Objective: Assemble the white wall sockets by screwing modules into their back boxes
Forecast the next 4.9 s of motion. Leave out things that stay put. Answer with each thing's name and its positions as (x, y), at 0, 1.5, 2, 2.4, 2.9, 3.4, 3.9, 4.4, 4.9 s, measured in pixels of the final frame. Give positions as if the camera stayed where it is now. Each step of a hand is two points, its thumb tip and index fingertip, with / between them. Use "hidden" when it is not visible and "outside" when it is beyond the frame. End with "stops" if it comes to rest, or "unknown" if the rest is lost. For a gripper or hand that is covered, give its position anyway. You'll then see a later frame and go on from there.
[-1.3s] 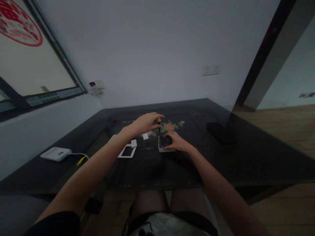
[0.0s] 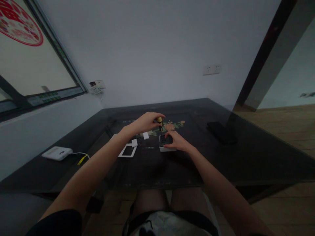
yellow and black screwdriver: (160, 124) (157, 137) (155, 141) stops
dark gray switch module: (166, 140) (170, 134) (168, 134) (167, 136) (166, 136) (166, 136) (165, 134) (163, 131) (164, 131)
left hand: (160, 124)/(165, 119) (157, 140)/(159, 134) (157, 134)/(159, 131) (163, 134)/(161, 130) (162, 136)/(159, 130) (161, 134)/(162, 133) (158, 131)/(158, 133) (161, 131)/(162, 135) (161, 130)/(161, 134)
right hand: (165, 146)/(166, 139) (168, 139)/(167, 129) (166, 140)/(165, 128) (164, 142)/(162, 129) (164, 142)/(161, 130) (164, 143)/(161, 129) (163, 141)/(163, 127) (166, 133)/(168, 121) (169, 130)/(169, 125)

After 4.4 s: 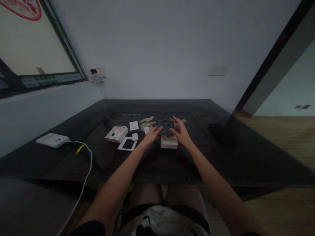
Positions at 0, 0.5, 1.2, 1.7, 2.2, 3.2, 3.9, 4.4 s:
right hand: (170, 130)/(172, 118) (172, 127)/(173, 122) (172, 129)/(172, 119) (172, 128)/(172, 128) (166, 134)/(163, 133) (172, 126)/(174, 119) (175, 124)/(173, 125) (174, 124)/(173, 124)

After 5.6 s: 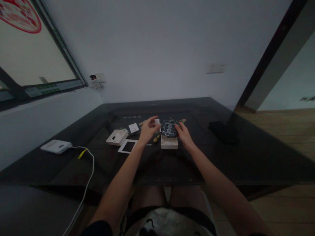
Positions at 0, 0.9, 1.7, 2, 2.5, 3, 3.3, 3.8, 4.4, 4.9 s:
dark gray switch module: (169, 129) (169, 131) (169, 131) (168, 131) (168, 132) (168, 132) (163, 128) (137, 121) (143, 122) (156, 125)
white switch rocker cover: (157, 123) (162, 130) (163, 130) (164, 130) (163, 131) (163, 132) (158, 127) (133, 123) (138, 123) (152, 126)
white switch rocker cover: (146, 132) (146, 132) (146, 132) (146, 132) (146, 132) (146, 132) (146, 132) (146, 132) (153, 123) (175, 124)
left hand: (160, 125)/(157, 117) (162, 130)/(161, 124) (162, 130)/(163, 124) (163, 130)/(164, 123) (166, 132)/(165, 126) (166, 132)/(164, 127) (160, 126)/(158, 122) (133, 121)/(134, 120) (140, 121)/(138, 121) (153, 123)/(152, 121)
right hand: (174, 124)/(173, 125) (172, 126)/(171, 127) (171, 126)/(171, 126) (171, 125)/(171, 126) (171, 126)/(169, 125) (171, 126)/(169, 125) (174, 122)/(169, 123) (149, 136)/(146, 130) (152, 130)/(151, 121) (173, 128)/(177, 120)

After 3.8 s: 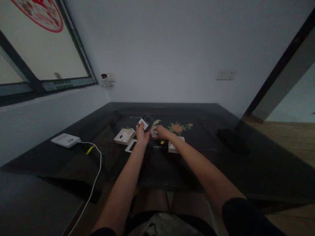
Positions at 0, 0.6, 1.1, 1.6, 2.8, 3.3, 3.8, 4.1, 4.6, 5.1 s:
dark gray switch module: (146, 122) (152, 124) (165, 128) (168, 130) (170, 133) (168, 132) (168, 131) (168, 131) (172, 133) (172, 134)
white switch rocker cover: (143, 124) (148, 125) (162, 128) (164, 130) (167, 131) (165, 130) (165, 131) (165, 130) (173, 131) (173, 132)
white switch rocker cover: (154, 134) (161, 125) (186, 129) (183, 126) (174, 133) (173, 132) (172, 132) (172, 131) (172, 135) (173, 136)
left hand: (142, 122)/(142, 121) (149, 122)/(147, 122) (163, 126)/(161, 123) (165, 127)/(163, 124) (170, 132)/(167, 125) (170, 132)/(167, 126) (171, 132)/(167, 126) (170, 132)/(166, 126) (174, 135)/(171, 126) (174, 136)/(171, 126)
right hand: (156, 138)/(153, 132) (159, 132)/(159, 124) (182, 133)/(186, 124) (182, 129)/(183, 125) (174, 134)/(172, 125) (170, 138)/(169, 128) (170, 138)/(169, 126) (170, 137)/(170, 125) (174, 133)/(175, 128) (174, 133)/(175, 129)

